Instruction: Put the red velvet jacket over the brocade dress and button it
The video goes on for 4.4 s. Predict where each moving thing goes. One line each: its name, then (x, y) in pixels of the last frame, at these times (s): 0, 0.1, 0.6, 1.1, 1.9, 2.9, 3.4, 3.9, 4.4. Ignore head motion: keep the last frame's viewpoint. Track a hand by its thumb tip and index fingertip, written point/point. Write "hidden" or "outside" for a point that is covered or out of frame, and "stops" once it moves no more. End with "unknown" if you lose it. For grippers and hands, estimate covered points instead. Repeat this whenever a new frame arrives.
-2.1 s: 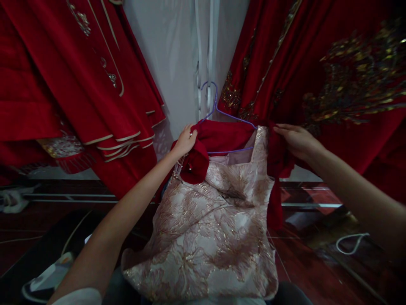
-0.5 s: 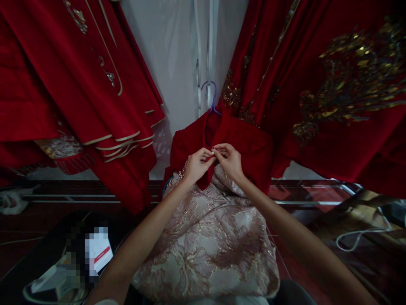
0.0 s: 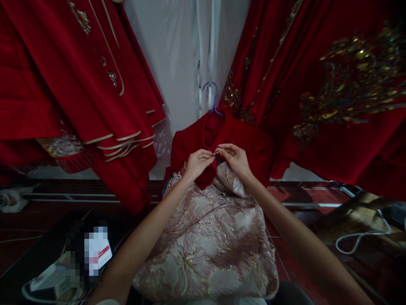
red velvet jacket: (225, 141) (225, 141) (225, 141) (225, 142) (226, 139) (224, 148) (221, 153) (222, 154) (218, 155)
left hand: (215, 158)/(213, 156) (215, 158)/(212, 156) (214, 159)/(214, 157) (215, 160)/(215, 161) (216, 157)/(216, 156) (245, 170)/(239, 170) (243, 188)/(242, 186) (241, 200)/(235, 198) (248, 194)/(248, 180)
right hand: (219, 149)/(219, 147) (217, 151)/(217, 149) (217, 155)/(215, 150) (219, 155)/(216, 150) (218, 155)/(216, 150) (240, 128)/(240, 126) (240, 125)/(238, 127) stops

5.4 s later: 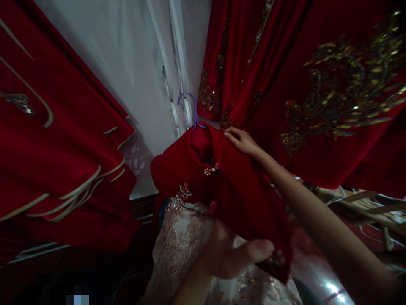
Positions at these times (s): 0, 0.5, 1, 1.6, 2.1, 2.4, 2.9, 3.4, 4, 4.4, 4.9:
red velvet jacket: (219, 180) (209, 180) (210, 176) stops
left hand: (266, 238)/(263, 235) (221, 215)/(219, 226) (209, 225)/(209, 226) (179, 193)/(175, 191) (181, 190)/(181, 188) (181, 191)/(182, 188) (183, 196)/(183, 191) (190, 202)/(185, 190) (187, 210)/(191, 199) (195, 204)/(193, 201) (196, 203)/(193, 200)
right hand: (226, 134)/(223, 135) (232, 165)/(228, 162) (199, 196)/(202, 192) (202, 198)/(207, 195) (187, 194)/(190, 192) (187, 192)/(188, 192) (189, 191)/(189, 192) (193, 196)/(188, 194) (221, 212)/(216, 202) (214, 215)/(211, 205) (212, 218)/(212, 212)

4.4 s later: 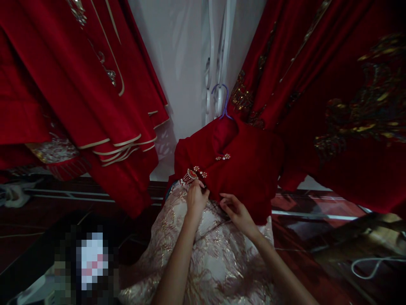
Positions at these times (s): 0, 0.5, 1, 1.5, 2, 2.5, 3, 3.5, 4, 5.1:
left hand: (205, 191)/(204, 187) (206, 190)/(205, 187) (203, 192)/(205, 190) (209, 189)/(208, 185) (211, 190)/(211, 187) (209, 200)/(211, 198) (209, 195)/(208, 187) (203, 194)/(211, 192) (207, 205)/(206, 197) (216, 194)/(214, 196)
right hand: (222, 204)/(221, 196) (219, 207)/(220, 202) (223, 192)/(224, 192) (213, 187)/(215, 186) (216, 186)/(217, 187) (232, 201)/(227, 197) (224, 207)/(222, 202) (238, 192)/(239, 186) (220, 204)/(216, 192) (220, 199)/(219, 197)

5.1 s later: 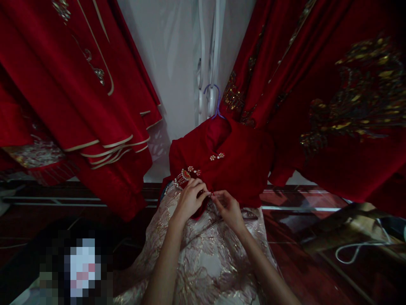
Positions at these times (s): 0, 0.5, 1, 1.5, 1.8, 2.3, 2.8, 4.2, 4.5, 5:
left hand: (210, 192)/(208, 194) (206, 182)/(205, 183) (193, 172)/(195, 170) (191, 174)/(192, 173) (191, 173)/(193, 171) (192, 173)/(194, 171) (193, 174)/(194, 172) stops
right hand: (214, 197)/(214, 195) (219, 193)/(219, 195) (219, 199)/(219, 201) (216, 201)/(216, 203) stops

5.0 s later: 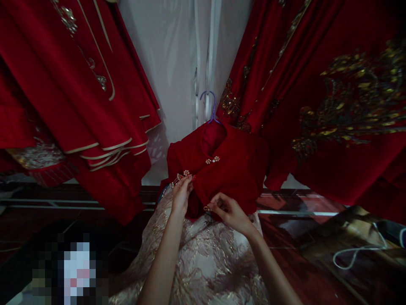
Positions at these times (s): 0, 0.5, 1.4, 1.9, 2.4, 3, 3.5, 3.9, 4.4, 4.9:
red velvet jacket: (218, 170) (219, 171) (221, 171) (218, 183) (215, 144) (178, 173) (170, 190) (170, 191) (169, 200) (166, 184)
champagne brocade dress: (206, 258) (206, 258) (206, 258) (206, 258) (206, 258) (208, 247) (206, 250) (206, 247) (207, 256) (206, 247)
left hand: (192, 178)/(191, 176) (199, 176)/(202, 177) (214, 158)/(216, 159) (200, 169)/(195, 167) (176, 150)/(175, 153) (175, 151)/(178, 149) (182, 150)/(181, 152) (170, 153)/(172, 151) (199, 176)/(197, 175) (211, 172)/(212, 174)
right hand: (210, 204)/(212, 206) (213, 206)/(214, 208) (228, 203)/(225, 199) (207, 155)/(223, 149) (251, 137)/(256, 137) (249, 134)/(252, 147) (252, 141)/(252, 142) (276, 143)/(272, 143) (278, 172)/(274, 169) (288, 148)/(285, 146)

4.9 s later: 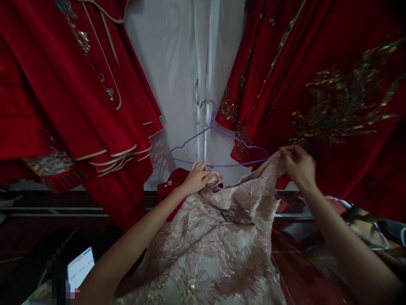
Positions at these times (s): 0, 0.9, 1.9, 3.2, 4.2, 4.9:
red velvet jacket: (170, 188) (174, 199) (173, 198) (179, 177) (186, 163) (203, 153)
left hand: (213, 175)/(214, 177) (208, 165)/(211, 167) (170, 160)/(173, 163) (188, 137)/(188, 139) (191, 134)/(192, 142) (192, 136)/(193, 144)
right hand: (284, 151)/(281, 149) (254, 138)/(254, 140) (253, 138)/(257, 142) (252, 139)/(257, 147) (217, 160)/(217, 162) (253, 140)/(248, 136)

